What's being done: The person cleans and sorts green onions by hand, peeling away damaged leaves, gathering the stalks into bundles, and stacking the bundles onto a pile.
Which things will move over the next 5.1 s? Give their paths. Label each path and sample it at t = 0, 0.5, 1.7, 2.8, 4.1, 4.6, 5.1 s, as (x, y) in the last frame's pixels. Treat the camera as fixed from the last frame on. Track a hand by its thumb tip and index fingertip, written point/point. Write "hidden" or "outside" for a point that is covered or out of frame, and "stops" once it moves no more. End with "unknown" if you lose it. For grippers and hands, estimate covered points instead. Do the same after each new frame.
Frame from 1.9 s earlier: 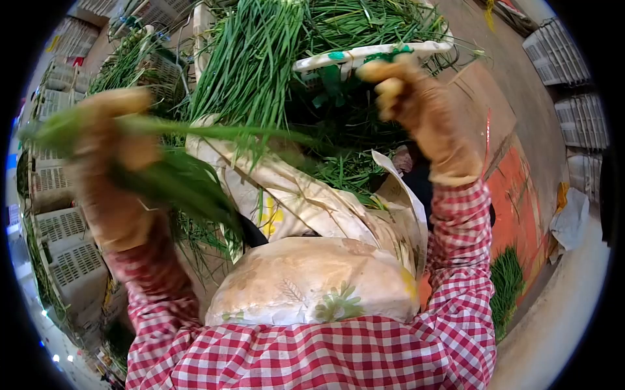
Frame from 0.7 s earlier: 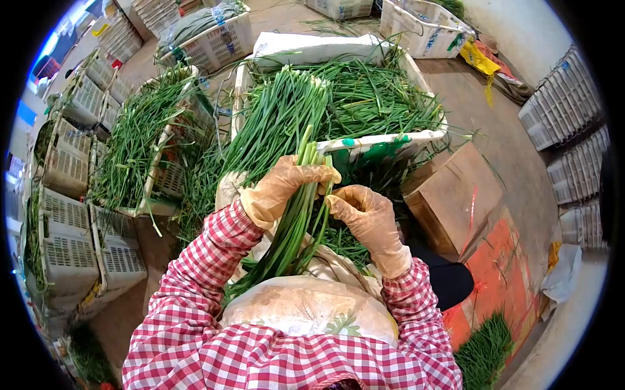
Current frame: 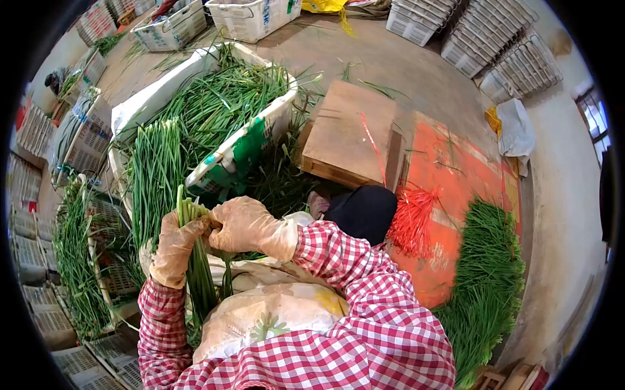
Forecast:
small bunch of green onions: (198, 258) (216, 252) (185, 257) (197, 209) (185, 214) (150, 244) (171, 264)
red plastic tie string: (372, 143) (372, 143) (372, 143) (368, 134) hidden (347, 152) (347, 152)
left hand: (205, 220)/(208, 215) (234, 214)/(234, 218) (196, 209)/(212, 196) (190, 163)/(203, 155) (191, 169)/(206, 150) (153, 190)/(169, 183) (170, 180)/(182, 163)
right hand: (213, 236)/(220, 225) (237, 233)/(238, 232) (210, 218)/(218, 211) (366, 162)/(375, 152) (200, 147)/(205, 147) (255, 44)/(262, 51) (113, 211)/(119, 202)

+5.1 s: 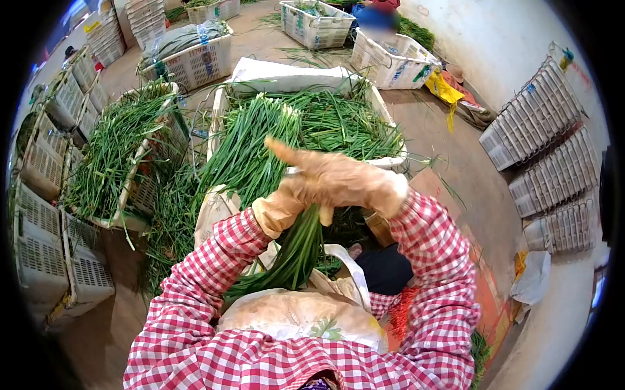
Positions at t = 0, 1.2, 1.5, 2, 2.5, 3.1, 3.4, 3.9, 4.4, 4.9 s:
small bunch of green onions: (303, 239) (483, 229) (428, 214) (434, 220) stops
large bunch of green onions: (254, 146) (254, 146) (254, 146) (254, 146) (257, 152) (301, 145) (334, 168) (339, 204) (343, 212) (280, 164)
left hand: (335, 175)/(344, 168) (377, 170)/(380, 177) (345, 207)/(343, 214) (277, 179)/(281, 184) (240, 127)/(227, 142) (309, 154)/(286, 136) (341, 221)/(327, 179) (258, 166)/(273, 187) (277, 150)/(287, 153) (287, 177)/(303, 176)
right hand: (310, 167)/(279, 154) (468, 211)/(467, 205) (417, 219)/(436, 197) (348, 147)/(354, 138) (275, 133)/(279, 154) (312, 128)/(283, 135) (341, 163)/(322, 160) (348, 185)/(320, 186) (350, 207)/(339, 208) (275, 222)/(299, 183)

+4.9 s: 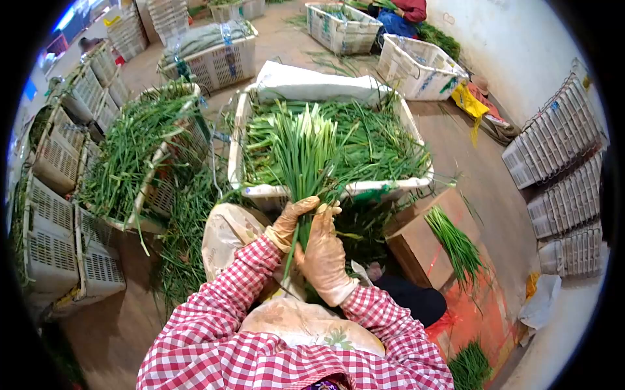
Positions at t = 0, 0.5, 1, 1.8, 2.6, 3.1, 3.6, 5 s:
large bunch of green onions: (307, 185) (279, 266) (265, 266) (245, 251) (249, 251) (258, 254) (251, 251) (246, 256)
left hand: (314, 201)/(330, 199) (246, 306)/(264, 275) (253, 305)/(252, 272) (230, 268)/(248, 267) (202, 264)/(234, 244) (203, 276)/(250, 259) (203, 287)/(244, 270) (201, 296)/(232, 281)
right hand: (298, 245)/(326, 208) (366, 230)/(311, 219) (381, 195)/(372, 188) (319, 247)/(331, 226) (411, 223)/(399, 220) (312, 261)/(308, 222) (321, 257)/(321, 247) (321, 259)/(322, 240)

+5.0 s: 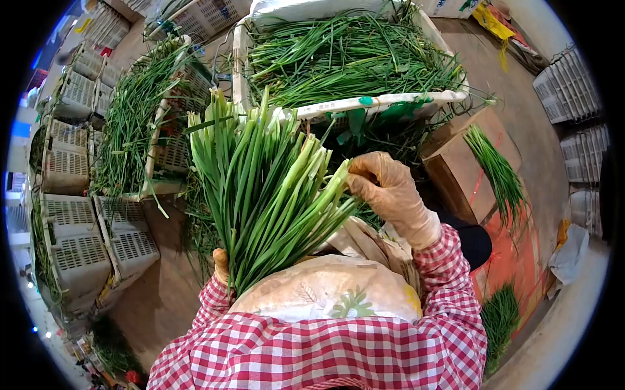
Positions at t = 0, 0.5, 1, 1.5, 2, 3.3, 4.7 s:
large bunch of green onions: (266, 195) (265, 194) (273, 196) (280, 194) (287, 195) (296, 196) (300, 206)
left hand: (218, 251)/(253, 227) (222, 252)/(249, 225) (227, 260)/(256, 234) (239, 262)/(254, 240) (236, 259)/(263, 239) (267, 254)/(272, 218) (270, 265)/(274, 229)
right hand: (350, 188)/(349, 163) (351, 174)/(356, 157) (365, 156)/(362, 158) (403, 138)/(407, 141) (414, 114)/(418, 128) (395, 128)/(406, 105) (370, 167)/(358, 143)

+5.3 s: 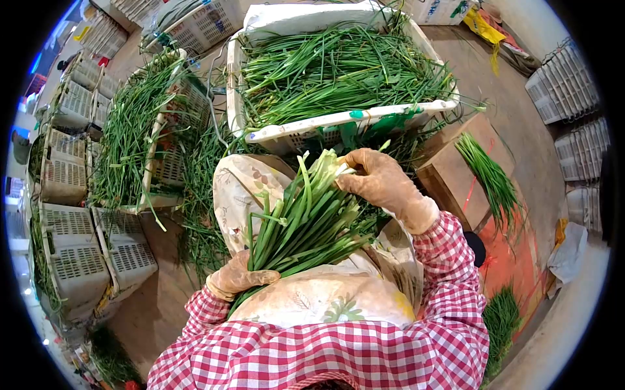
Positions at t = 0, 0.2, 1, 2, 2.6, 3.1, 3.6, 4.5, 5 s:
large bunch of green onions: (298, 224) (300, 226) (290, 221) (283, 220) (278, 219) (281, 214) (273, 217) stops
left hand: (277, 277)/(284, 250) (276, 278)/(284, 250) (257, 274)/(262, 241) (249, 273)/(243, 236) (232, 273)/(255, 247) (239, 268)/(259, 243) (232, 260)/(258, 244) (252, 262)/(259, 227) (254, 263)/(249, 226)
right hand: (334, 179)/(341, 168) (336, 169)/(332, 169) (426, 141)/(431, 138) (404, 147)/(401, 136) (373, 168)/(375, 160) (330, 197)/(333, 208) (394, 172)/(383, 174) (340, 212)/(335, 194) (385, 188)/(387, 189)

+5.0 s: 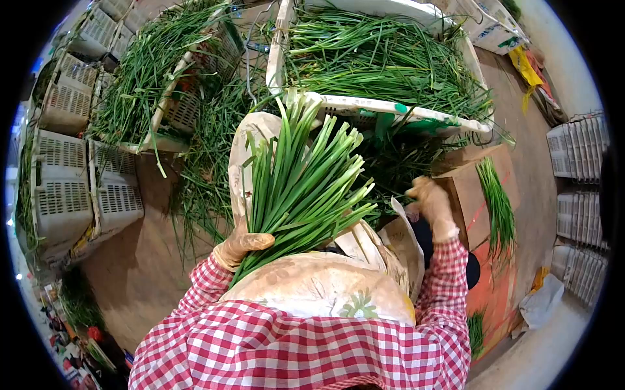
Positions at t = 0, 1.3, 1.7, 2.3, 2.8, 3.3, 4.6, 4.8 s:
large bunch of green onions: (303, 190) (373, 226) (373, 212) (381, 254) (355, 237) (315, 193) (279, 182) (283, 187)
left hand: (270, 234)/(268, 192) (279, 155)/(282, 125) (303, 272)/(340, 225) (313, 300)/(347, 259) (291, 287)/(326, 235) (257, 239)/(287, 207) (233, 220)/(273, 210) (239, 220)/(273, 209)
right hand: (410, 188)/(410, 189) (422, 183)/(391, 174) (397, 152)/(369, 153) (307, 164)/(301, 172) (373, 151)/(378, 153) (467, 176)/(457, 167) (433, 145)/(424, 134) (368, 157)/(353, 144)

